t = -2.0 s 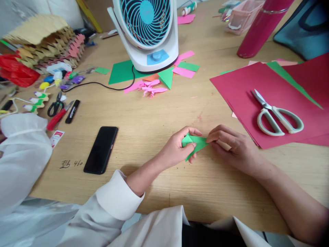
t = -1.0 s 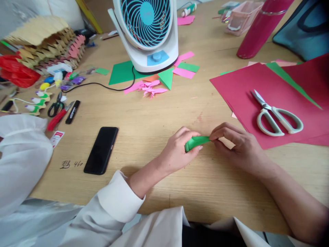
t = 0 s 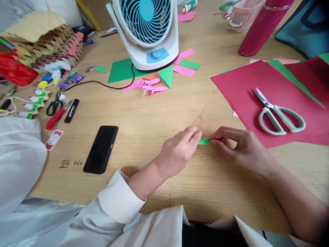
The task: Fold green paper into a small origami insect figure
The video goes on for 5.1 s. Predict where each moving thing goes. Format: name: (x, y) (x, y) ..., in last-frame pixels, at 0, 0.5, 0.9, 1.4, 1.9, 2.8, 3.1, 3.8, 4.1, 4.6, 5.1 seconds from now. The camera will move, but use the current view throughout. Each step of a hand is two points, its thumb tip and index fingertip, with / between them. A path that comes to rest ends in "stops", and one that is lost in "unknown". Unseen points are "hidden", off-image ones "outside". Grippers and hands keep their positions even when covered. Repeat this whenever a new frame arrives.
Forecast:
green folded origami paper: (203, 141) (204, 142) (197, 139) (198, 140) (199, 140) (197, 144) (196, 144) (197, 141) (200, 144) (201, 144) (197, 142)
left hand: (196, 142)/(202, 135) (197, 144)/(201, 139) (196, 141)/(199, 139) (197, 141)/(200, 140) (198, 142)/(201, 141) (199, 145)/(204, 144) (199, 144)/(204, 143) (205, 145)/(205, 138) (203, 142)/(208, 136) (203, 143)/(202, 129) (200, 138)/(200, 128)
right hand: (213, 142)/(210, 144) (214, 143)/(210, 145) (211, 143)/(207, 140) (207, 144)/(205, 140) (210, 141)/(207, 140) (209, 140)/(209, 144) (206, 144)/(205, 144) (205, 142)/(207, 145) (208, 142)/(207, 143) (210, 143)/(209, 144) (209, 146)/(200, 143)

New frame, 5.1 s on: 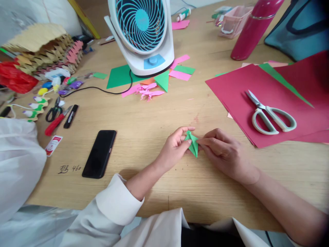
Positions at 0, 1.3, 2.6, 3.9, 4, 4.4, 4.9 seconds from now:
green folded origami paper: (193, 143) (196, 141) (193, 149) (186, 142) (185, 142) (188, 142) (195, 134)
left hand: (196, 140)/(196, 130) (195, 140)/(195, 141) (195, 143)/(192, 149) (197, 143)/(194, 146) (197, 143)/(193, 146) (198, 142)/(196, 143) (195, 139)/(190, 132)
right hand: (204, 147)/(195, 145) (203, 145)/(203, 148) (200, 149)/(198, 150) (202, 147)/(202, 151) (202, 146)/(202, 151) (201, 144)/(203, 151) (201, 142)/(205, 148)

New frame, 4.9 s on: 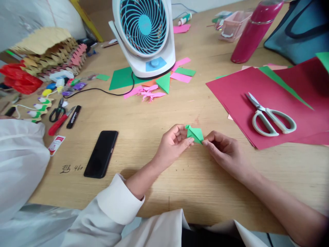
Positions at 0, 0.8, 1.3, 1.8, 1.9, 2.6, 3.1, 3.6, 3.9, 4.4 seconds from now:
green folded origami paper: (195, 134) (200, 142) (199, 143) (200, 146) (201, 145) (199, 142) (203, 141) (205, 144) (207, 147) (208, 149)
left hand: (196, 140)/(191, 133) (198, 150)/(204, 139) (194, 142)/(201, 137) (196, 141)/(198, 135) (199, 143)/(200, 134) (197, 148)/(200, 138) (197, 149)/(204, 148) (194, 150)/(201, 153) (195, 151)/(201, 153) (193, 153)/(201, 156)
right hand: (202, 143)/(205, 148) (201, 144)/(204, 143) (203, 144)/(203, 140) (205, 144)/(203, 141) (206, 143)/(204, 140) (205, 138)/(207, 139) (204, 139)/(207, 140) (206, 137)/(209, 140) (209, 134)/(212, 135) (212, 132)/(213, 133)

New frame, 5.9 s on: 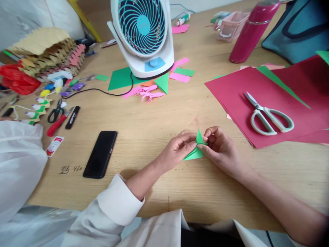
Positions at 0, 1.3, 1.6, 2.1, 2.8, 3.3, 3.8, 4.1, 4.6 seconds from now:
green folded origami paper: (197, 149) (197, 153) (196, 152) (195, 154) (193, 158) (193, 159) (196, 141) (196, 144) (196, 150)
left hand: (199, 144)/(207, 144) (202, 149)/(200, 157) (202, 149)/(202, 154) (202, 148)/(196, 157) (201, 148)/(201, 154) (202, 147)/(203, 154) (199, 145)/(198, 132) (199, 144)/(196, 139) (201, 144)/(200, 144)
right hand: (199, 145)/(206, 139) (207, 142)/(206, 147) (208, 141)/(205, 146) (202, 145)/(203, 145) (203, 146)/(201, 148) (203, 147)/(201, 148) (208, 149)/(202, 143) (206, 150)/(201, 145) (205, 149)/(197, 144)

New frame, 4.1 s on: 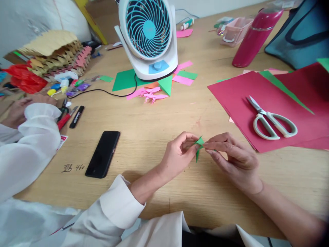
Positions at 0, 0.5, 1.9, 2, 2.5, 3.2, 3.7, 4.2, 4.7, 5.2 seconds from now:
green folded origami paper: (199, 146) (199, 153) (198, 151) (198, 151) (197, 151) (196, 144) (198, 145) (201, 146) (200, 151) (201, 154)
left hand: (202, 146)/(198, 142) (204, 147)/(203, 146) (201, 146)/(197, 148) (200, 145)/(195, 147) (196, 146)/(193, 148) (198, 146)/(203, 141) (198, 147)/(200, 145) (200, 148)/(200, 148) (199, 149)/(200, 151) (198, 151)/(199, 155)
right hand: (209, 153)/(204, 147) (208, 152)/(200, 147) (204, 155)/(198, 152) (203, 154)/(198, 152) (203, 155)/(198, 152) (208, 148)/(202, 143) (206, 148)/(205, 149) (206, 149)/(204, 149) (205, 150)/(203, 151) (206, 152)/(205, 154)

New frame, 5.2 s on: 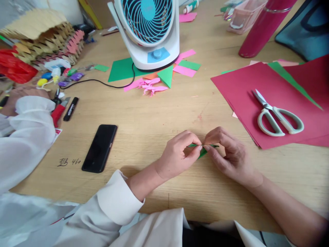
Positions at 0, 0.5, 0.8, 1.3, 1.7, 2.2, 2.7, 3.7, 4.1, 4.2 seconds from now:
green folded origami paper: (203, 150) (208, 146) (209, 144) (211, 144) (210, 147) (202, 134) (202, 139) (203, 147) (198, 143) (196, 142)
left hand: (200, 147)/(200, 151) (197, 144)/(198, 148) (196, 142)/(195, 146) (196, 145)/(196, 149) (201, 149)/(198, 153) (206, 145)/(198, 146) (200, 137)/(193, 143) (209, 144)/(196, 149) (200, 136)/(185, 144) (198, 134)/(184, 142)
right hand: (207, 148)/(207, 150) (212, 145)/(212, 146) (214, 139)/(214, 141) (216, 137)/(216, 141) (210, 141)/(208, 139) (205, 144)/(207, 147) (203, 145)/(208, 152) (195, 152)/(203, 159) (196, 156)/(202, 165) (196, 157)/(200, 164)

